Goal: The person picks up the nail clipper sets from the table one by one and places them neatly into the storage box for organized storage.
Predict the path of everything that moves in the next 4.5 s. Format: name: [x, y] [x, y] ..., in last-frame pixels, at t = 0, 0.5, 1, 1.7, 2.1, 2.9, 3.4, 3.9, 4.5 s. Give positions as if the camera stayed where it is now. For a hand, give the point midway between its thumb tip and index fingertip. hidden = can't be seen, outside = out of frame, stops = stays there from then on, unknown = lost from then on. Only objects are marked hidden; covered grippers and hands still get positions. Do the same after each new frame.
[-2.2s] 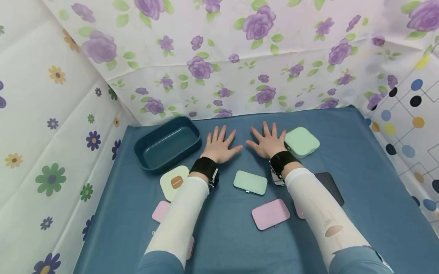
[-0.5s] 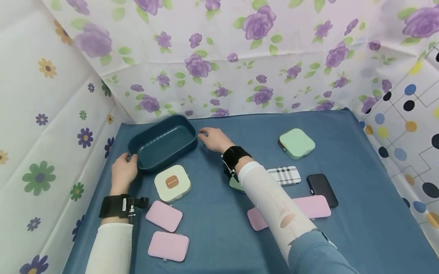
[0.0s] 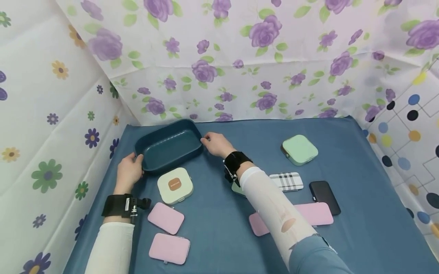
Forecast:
dark teal storage box: [169, 146] [182, 145] [208, 145] [238, 150] [242, 151] stops
left hand: [138, 152] [150, 149] [175, 146] [204, 147] [208, 148] stops
right hand: [201, 139] [212, 144] [236, 149] [267, 158] [272, 158] [273, 159] [273, 158] [289, 139] [295, 141]

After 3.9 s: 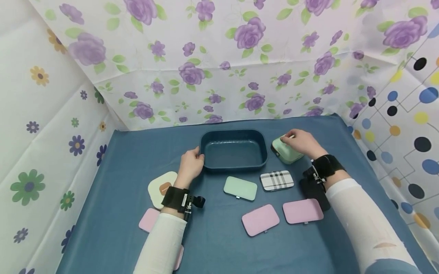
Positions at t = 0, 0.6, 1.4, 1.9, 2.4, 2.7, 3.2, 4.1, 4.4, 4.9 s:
square mint green case: [286, 149] [286, 147] [287, 148] [288, 149] [289, 150] [289, 150] [289, 150] [282, 136] [257, 136] [228, 146]
right hand: [278, 139] [284, 140] [283, 140] [285, 144] [287, 146] [288, 145] [289, 143] [282, 130] [259, 130] [232, 138]

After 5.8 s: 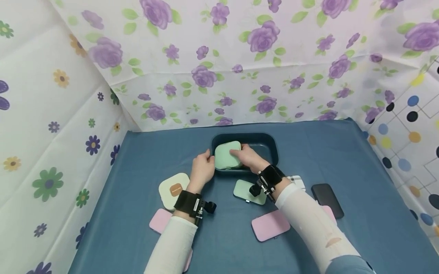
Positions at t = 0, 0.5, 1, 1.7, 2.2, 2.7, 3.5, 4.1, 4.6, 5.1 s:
left hand: [209, 151] [210, 151] [209, 151] [209, 151] [209, 151] [209, 151] [193, 154] [161, 187] [168, 190] [168, 187]
right hand: [231, 149] [231, 151] [233, 150] [253, 142] [273, 150] [273, 155] stops

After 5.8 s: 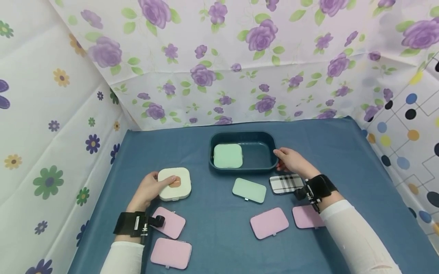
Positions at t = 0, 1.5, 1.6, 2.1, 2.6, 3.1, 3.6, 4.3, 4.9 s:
cream case with brown label: [174, 183] [232, 151] [237, 150] [245, 149] [255, 148] [261, 153] stops
left hand: [167, 174] [222, 142] [226, 140] [233, 139] [243, 139] [248, 144] [249, 146] [249, 153] [248, 156]

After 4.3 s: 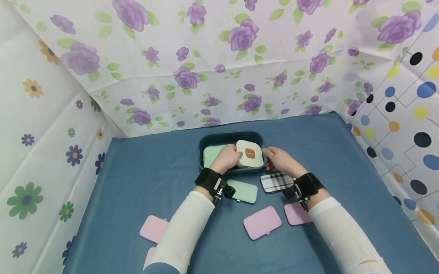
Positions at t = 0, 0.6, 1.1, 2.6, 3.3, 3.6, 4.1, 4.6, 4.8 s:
left hand: [238, 154] [237, 157] [230, 156] [235, 155] [227, 155] [214, 161] [189, 176] [173, 202] [168, 210]

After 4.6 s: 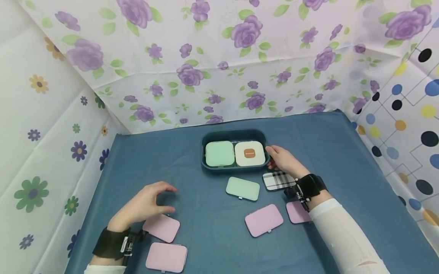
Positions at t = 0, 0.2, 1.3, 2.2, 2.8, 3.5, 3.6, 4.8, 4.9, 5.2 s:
small pink nail clipper case: [162, 228] [162, 228] [166, 225] [163, 226] [163, 229] [166, 225] [166, 224] [189, 184] [195, 180] [210, 171]
left hand: [175, 199] [171, 207] [166, 223] [167, 222] [168, 222] [170, 220] [170, 219] [192, 182] [196, 180] [209, 174]

